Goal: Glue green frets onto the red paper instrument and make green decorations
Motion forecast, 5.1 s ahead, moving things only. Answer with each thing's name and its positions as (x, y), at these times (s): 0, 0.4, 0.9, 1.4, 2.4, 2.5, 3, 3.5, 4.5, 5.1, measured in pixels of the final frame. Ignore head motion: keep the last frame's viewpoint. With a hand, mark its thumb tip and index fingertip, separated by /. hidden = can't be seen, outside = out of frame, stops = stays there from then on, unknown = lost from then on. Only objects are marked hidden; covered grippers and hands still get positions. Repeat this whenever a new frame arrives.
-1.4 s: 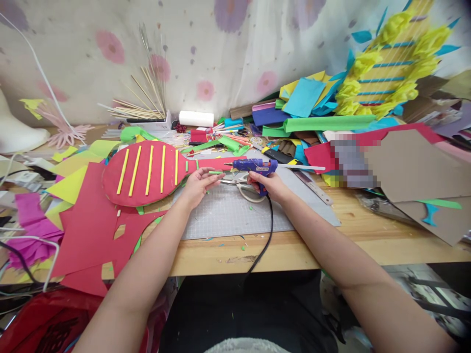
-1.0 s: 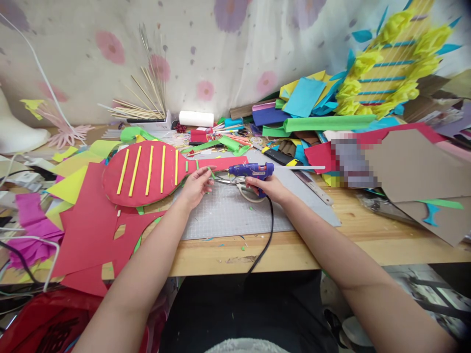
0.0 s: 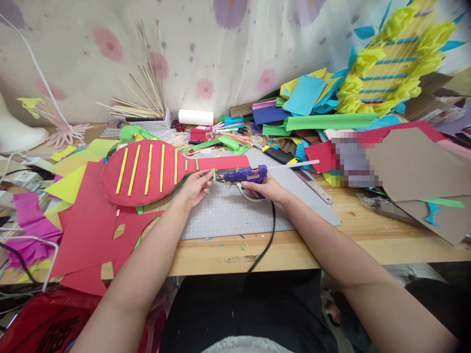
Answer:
blue hot glue gun: (247, 176) (247, 175) (248, 173) (249, 171) (273, 159) stops
small green paper strip: (214, 176) (215, 176) (216, 177) (216, 178) (206, 168) (205, 168) (198, 166) (195, 161) (208, 163) (208, 164)
left hand: (217, 172)/(214, 172) (218, 174)/(216, 173) (218, 175)/(216, 175) (219, 176)/(216, 175) (206, 168)/(204, 164) (205, 168)/(204, 163) (198, 166)/(200, 161) (195, 164)/(200, 159) (163, 156)/(164, 161) (166, 156)/(167, 162)

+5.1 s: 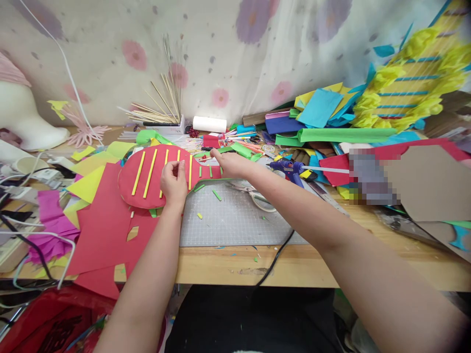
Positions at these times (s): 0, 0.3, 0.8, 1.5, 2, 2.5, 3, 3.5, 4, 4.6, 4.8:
left hand: (183, 161)/(182, 166) (184, 162)/(183, 166) (212, 179)/(209, 167) (212, 177)/(211, 167) (212, 176)/(211, 168) (212, 175)/(212, 169) (210, 173)/(209, 163) (223, 177)/(221, 163) (224, 177)/(224, 167) (218, 170)/(216, 158) (197, 157)/(197, 152)
right hand: (221, 172)/(212, 157) (222, 174)/(212, 157) (224, 177)/(225, 166) (221, 177)/(221, 168) (220, 177)/(219, 167) (220, 177)/(220, 169) (222, 179)/(221, 163) (227, 182)/(229, 162) (227, 181)/(231, 164) (227, 181)/(230, 164) (229, 176)/(231, 167)

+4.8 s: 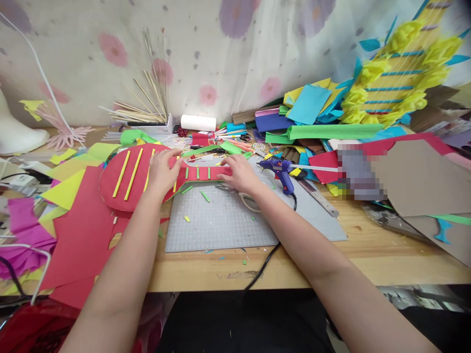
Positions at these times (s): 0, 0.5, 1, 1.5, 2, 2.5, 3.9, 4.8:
small green paper strip: (205, 197) (207, 187) (230, 170) (217, 178) (215, 177) (216, 176) (228, 176) (230, 161)
left hand: (182, 158)/(184, 153) (187, 170)/(190, 167) (215, 181)/(213, 166) (209, 185)/(207, 169) (201, 180)/(200, 159) (190, 187)/(188, 189) (216, 176)/(211, 172) (199, 163)/(192, 162)
right hand: (217, 177)/(219, 168) (214, 192)/(214, 189) (229, 176)/(226, 164) (215, 187)/(214, 172) (213, 186)/(211, 170) (213, 182)/(213, 169) (225, 183)/(225, 170) (229, 161)/(230, 162)

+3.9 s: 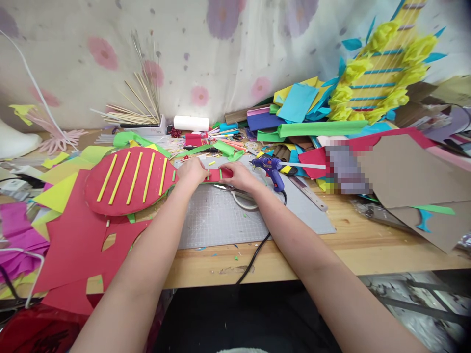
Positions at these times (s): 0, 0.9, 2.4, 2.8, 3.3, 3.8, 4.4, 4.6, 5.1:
blue hot glue gun: (269, 165) (269, 165) (251, 175) (251, 174) (258, 169) (252, 177) stops
small green paper strip: (221, 175) (223, 161) (214, 176) (214, 176) (213, 173) (214, 176) stops
left hand: (209, 175)/(204, 172) (191, 163)/(184, 162) (219, 186)/(217, 170) (221, 184)/(215, 169) (220, 178)/(214, 171) (217, 174)/(215, 174) (218, 175)/(216, 176) stops
right hand: (218, 182)/(218, 169) (221, 160)/(223, 161) (244, 183)/(249, 190) (246, 181)/(250, 189) (249, 175)/(252, 184) (245, 184)/(251, 191) stops

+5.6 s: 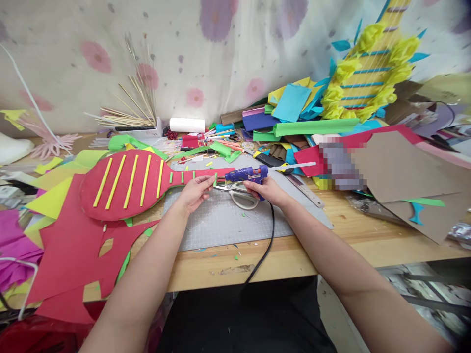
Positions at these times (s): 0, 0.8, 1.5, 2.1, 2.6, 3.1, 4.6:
blue hot glue gun: (248, 176) (251, 172) (267, 162) stops
small green paper strip: (216, 178) (217, 180) (206, 172) (207, 171) (202, 170) (211, 176) (207, 176)
left hand: (219, 178)/(216, 180) (220, 179)/(217, 181) (205, 169)/(206, 168) (208, 169)/(211, 172) (207, 169)/(208, 170) (197, 183)/(187, 166) (197, 184)/(192, 164)
right hand: (242, 183)/(251, 190) (244, 179)/(251, 187) (261, 174)/(274, 168) (209, 180)/(212, 157) (202, 177)/(211, 159) (214, 179)/(207, 163) (207, 183)/(206, 161)

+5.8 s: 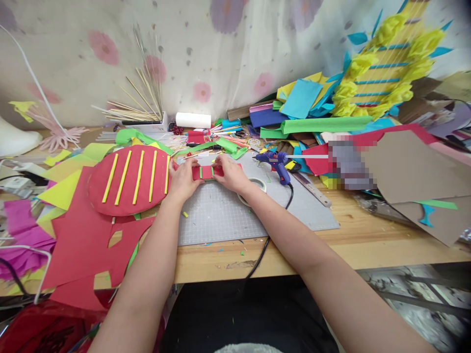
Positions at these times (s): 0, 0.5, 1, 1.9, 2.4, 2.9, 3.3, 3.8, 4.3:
red paper instrument with yellow stripes: (143, 179) (143, 179) (123, 182) (114, 191) (131, 191) (135, 192) stops
small green paper strip: hidden hidden (202, 175) (202, 175) (244, 160) (236, 171) (227, 174) (224, 177) (223, 178)
left hand: (204, 179)/(198, 161) (203, 179)/(198, 160) (185, 168)/(178, 153) (182, 170)/(174, 155) (199, 180)/(196, 162) (216, 183)/(211, 169) (218, 184)/(213, 170) (218, 187)/(213, 174) (187, 165)/(190, 161)
right hand: (214, 177)/(214, 164) (215, 176)/(213, 166) (225, 185)/(224, 176) (221, 166)/(220, 162) (246, 161)/(245, 164) (235, 171)/(232, 164) (229, 180)/(224, 169) (224, 182)/(222, 172) (223, 182)/(219, 172)

